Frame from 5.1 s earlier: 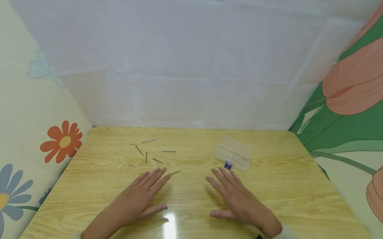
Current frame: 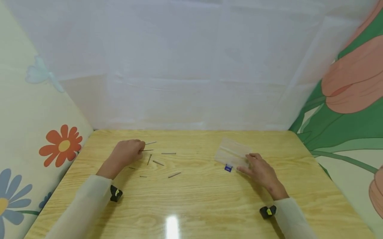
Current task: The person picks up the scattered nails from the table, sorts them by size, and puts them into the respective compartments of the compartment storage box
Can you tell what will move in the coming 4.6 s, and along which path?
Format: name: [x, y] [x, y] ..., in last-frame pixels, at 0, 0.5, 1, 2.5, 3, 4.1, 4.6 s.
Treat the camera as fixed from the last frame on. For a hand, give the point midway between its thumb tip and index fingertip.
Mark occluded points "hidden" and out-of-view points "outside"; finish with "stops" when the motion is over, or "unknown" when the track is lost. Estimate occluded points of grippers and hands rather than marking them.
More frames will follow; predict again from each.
long metal nail: [147, 150] [168, 149] [183, 151] [224, 149] [226, 153] stops
left hand: [132, 152] [153, 152] [169, 152] [211, 149] [214, 147] [160, 147] [138, 146]

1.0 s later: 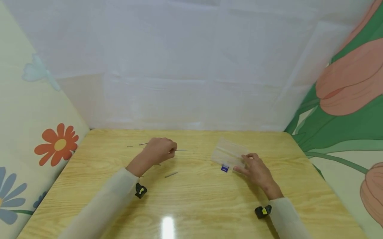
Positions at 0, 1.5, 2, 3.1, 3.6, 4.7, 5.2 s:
long metal nail: [180, 151] [221, 150] [222, 153] stops
left hand: [166, 152] [208, 149] [211, 147] [157, 147] [135, 146] stops

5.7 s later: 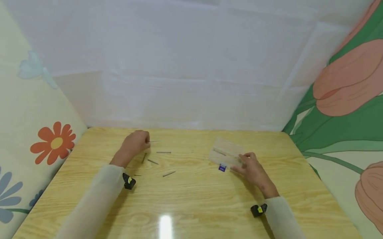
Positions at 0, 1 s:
long metal nail: [153, 141] [185, 144]
left hand: [141, 143] [172, 144]

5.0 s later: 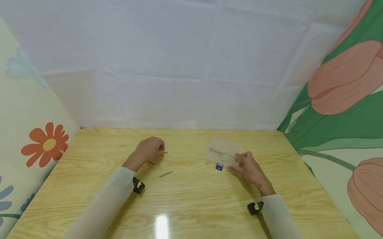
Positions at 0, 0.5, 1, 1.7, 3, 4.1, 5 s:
long metal nail: [165, 153] [163, 153] [164, 155] [176, 153] [205, 153] [219, 151] [217, 152]
left hand: [157, 151] [152, 153] [151, 154] [164, 153] [195, 154] [211, 149] [205, 150]

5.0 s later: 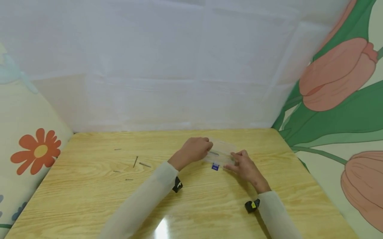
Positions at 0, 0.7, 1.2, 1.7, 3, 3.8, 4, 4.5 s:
medium dark nail: [136, 161] [136, 161] hidden hidden [133, 168] [138, 168] [137, 167] [150, 166]
left hand: [201, 150] [178, 155] [153, 159] [133, 158] [124, 165] [122, 169] [123, 168] [138, 167]

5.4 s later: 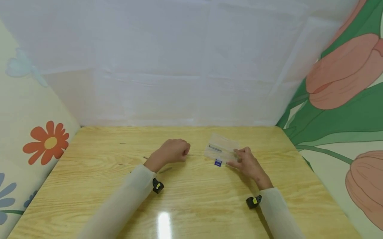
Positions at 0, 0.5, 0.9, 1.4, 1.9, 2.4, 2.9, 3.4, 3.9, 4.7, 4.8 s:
medium dark nail: [190, 155] [202, 153] [216, 155] [224, 156] [228, 158] stops
left hand: [175, 154] [191, 153] [203, 155] [214, 156] [218, 156] [211, 157] [184, 155] [150, 157] [139, 160] stops

